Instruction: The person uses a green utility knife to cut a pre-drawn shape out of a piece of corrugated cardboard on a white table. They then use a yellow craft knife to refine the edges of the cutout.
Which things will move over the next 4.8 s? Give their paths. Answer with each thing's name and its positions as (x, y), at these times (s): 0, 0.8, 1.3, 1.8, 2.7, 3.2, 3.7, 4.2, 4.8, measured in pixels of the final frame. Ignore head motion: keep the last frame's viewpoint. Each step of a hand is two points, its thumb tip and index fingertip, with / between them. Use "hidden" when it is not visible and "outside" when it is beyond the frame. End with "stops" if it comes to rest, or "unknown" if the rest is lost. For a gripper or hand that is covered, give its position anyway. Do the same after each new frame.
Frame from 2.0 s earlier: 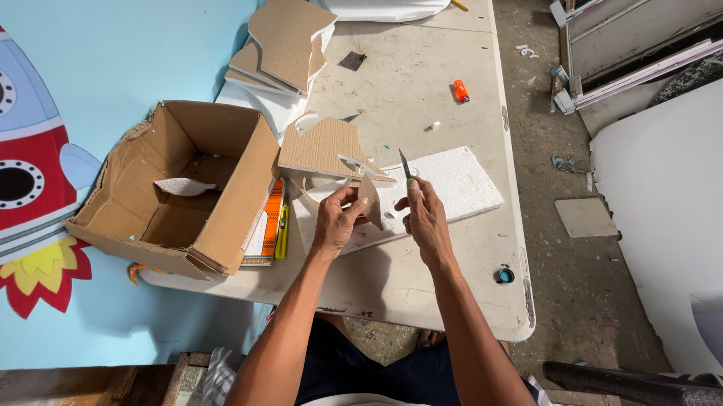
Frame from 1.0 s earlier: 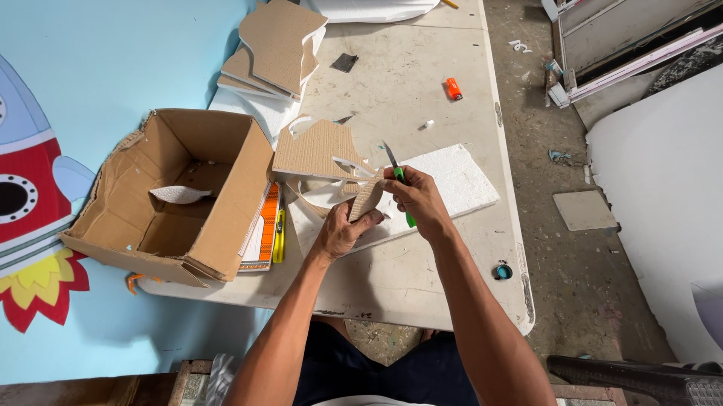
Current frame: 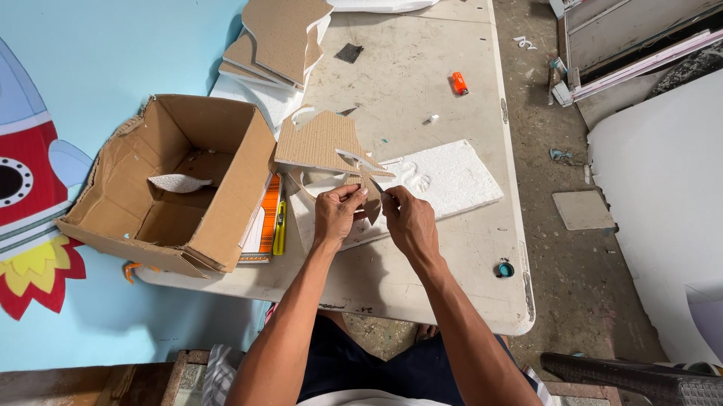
green utility knife: (385, 193) (381, 190) (381, 191) (379, 192) (377, 197) (375, 201) (377, 210) (373, 215) (380, 207)
leaf-shaped cardboard cutout: (371, 197) (370, 200) (371, 201) (369, 199) (367, 195) (366, 194) (363, 190) stops
right hand: (388, 201)/(385, 202) (387, 196)/(386, 199) (388, 197)/(386, 200) (385, 198)/(384, 202) (384, 205)/(383, 210) (380, 209)/(378, 213) (381, 215)/(380, 220) (378, 222)/(375, 226) (383, 216)/(383, 217)

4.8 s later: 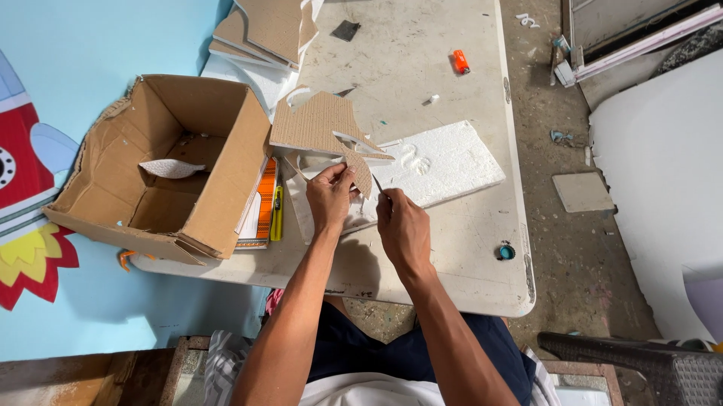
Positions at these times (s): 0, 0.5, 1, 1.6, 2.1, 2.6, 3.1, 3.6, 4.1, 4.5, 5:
green utility knife: (381, 192) (361, 169) (359, 170) (358, 172) hidden hidden hidden (360, 183) (360, 190) (360, 193) (382, 199)
right hand: (384, 200)/(384, 202) (366, 181)/(368, 184) (364, 180)/(367, 185) (364, 182)/(368, 187) (364, 181)/(368, 188) (366, 187)/(371, 191) (367, 195)/(370, 195) (366, 197)/(370, 200) (367, 199)/(369, 206) (367, 203)/(369, 210) (390, 211)/(388, 218)

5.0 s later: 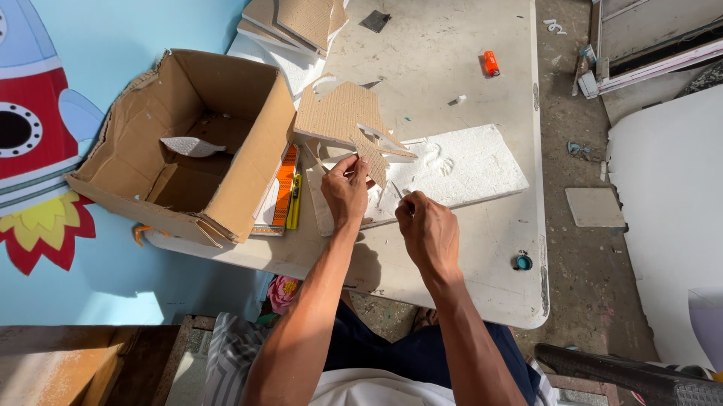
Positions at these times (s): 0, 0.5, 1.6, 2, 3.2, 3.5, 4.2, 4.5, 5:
green utility knife: (401, 197) (396, 163) (396, 174) (394, 183) (431, 193) (440, 148) (434, 164) (454, 180) (449, 182)
leaf-shaped cardboard cutout: (373, 162) (379, 167) (381, 169) (378, 165) (380, 168) (379, 167) (394, 184) (393, 190) (393, 190)
left hand: (364, 159)/(361, 157) (375, 165)/(369, 160) (377, 166)/(372, 162) (374, 165)/(369, 160) (373, 166)/(369, 161) (375, 168)/(369, 160) (390, 182)/(394, 174) stops
right hand: (409, 210)/(406, 216) (405, 173)/(401, 171) (402, 181)/(398, 183) (402, 192)/(396, 193) (414, 151)/(410, 154) (427, 149)/(439, 150) (440, 171)/(433, 166) (431, 184)/(430, 188) (423, 187)/(423, 191)

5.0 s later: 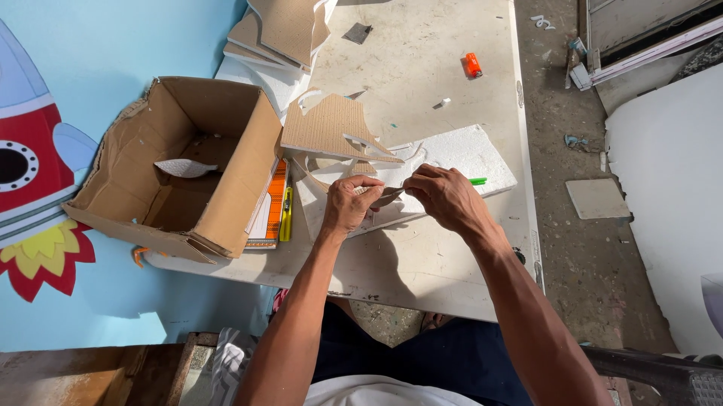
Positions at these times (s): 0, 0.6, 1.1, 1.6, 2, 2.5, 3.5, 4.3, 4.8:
yellow craft knife: (286, 213) (286, 213) (286, 213) (286, 213) (292, 194) (328, 176) (435, 185) (412, 187) (409, 176)
leaf-shaped cardboard cutout: (382, 196) (383, 196) (361, 177) (366, 173) (369, 175) (370, 162) (369, 173) (359, 171) (359, 168)
left hand: (379, 190)/(381, 182) (379, 189)/(380, 183) (354, 171)/(357, 164) (360, 178)/(361, 162) (366, 179)/(366, 164) (365, 185)/(360, 169) (364, 176)/(360, 170) stops
right hand: (408, 191)/(409, 195) (419, 186)/(416, 189) (416, 166)/(421, 152) (280, 222)/(285, 218) (270, 226)/(279, 217) (331, 191)/(333, 171) (411, 195)/(407, 190) (388, 204)/(387, 193) (374, 201)/(373, 194)

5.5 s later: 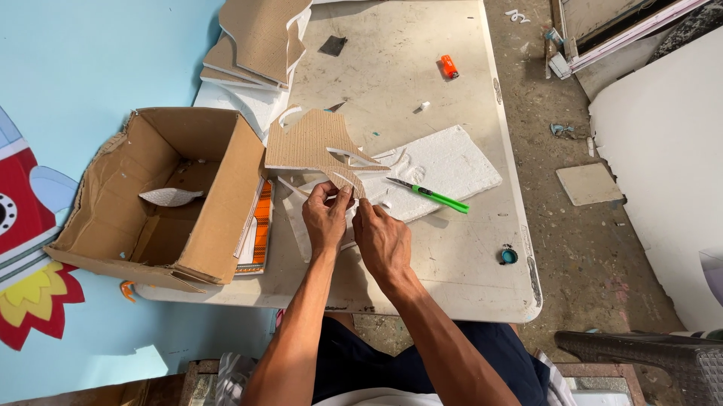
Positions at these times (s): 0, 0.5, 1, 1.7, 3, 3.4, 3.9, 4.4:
yellow craft knife: (357, 200) (357, 202) (364, 205) (362, 201) (362, 197) (360, 195) (385, 205) (356, 197)
right hand: (361, 218)/(360, 209) (362, 222)/(361, 211) (367, 206)/(362, 209) (366, 205)/(362, 211) (355, 199)/(358, 193) (354, 198)/(356, 201) (384, 215)/(384, 196) (362, 207)/(357, 197)

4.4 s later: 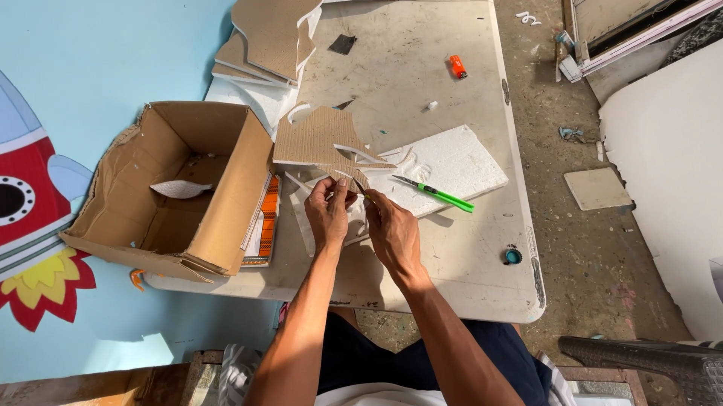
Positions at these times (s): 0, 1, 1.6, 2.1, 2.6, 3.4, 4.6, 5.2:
right hand: (369, 202)/(365, 192) (367, 201)/(364, 192) (366, 202)/(362, 194) (365, 205)/(362, 197) (365, 215)/(359, 190) stops

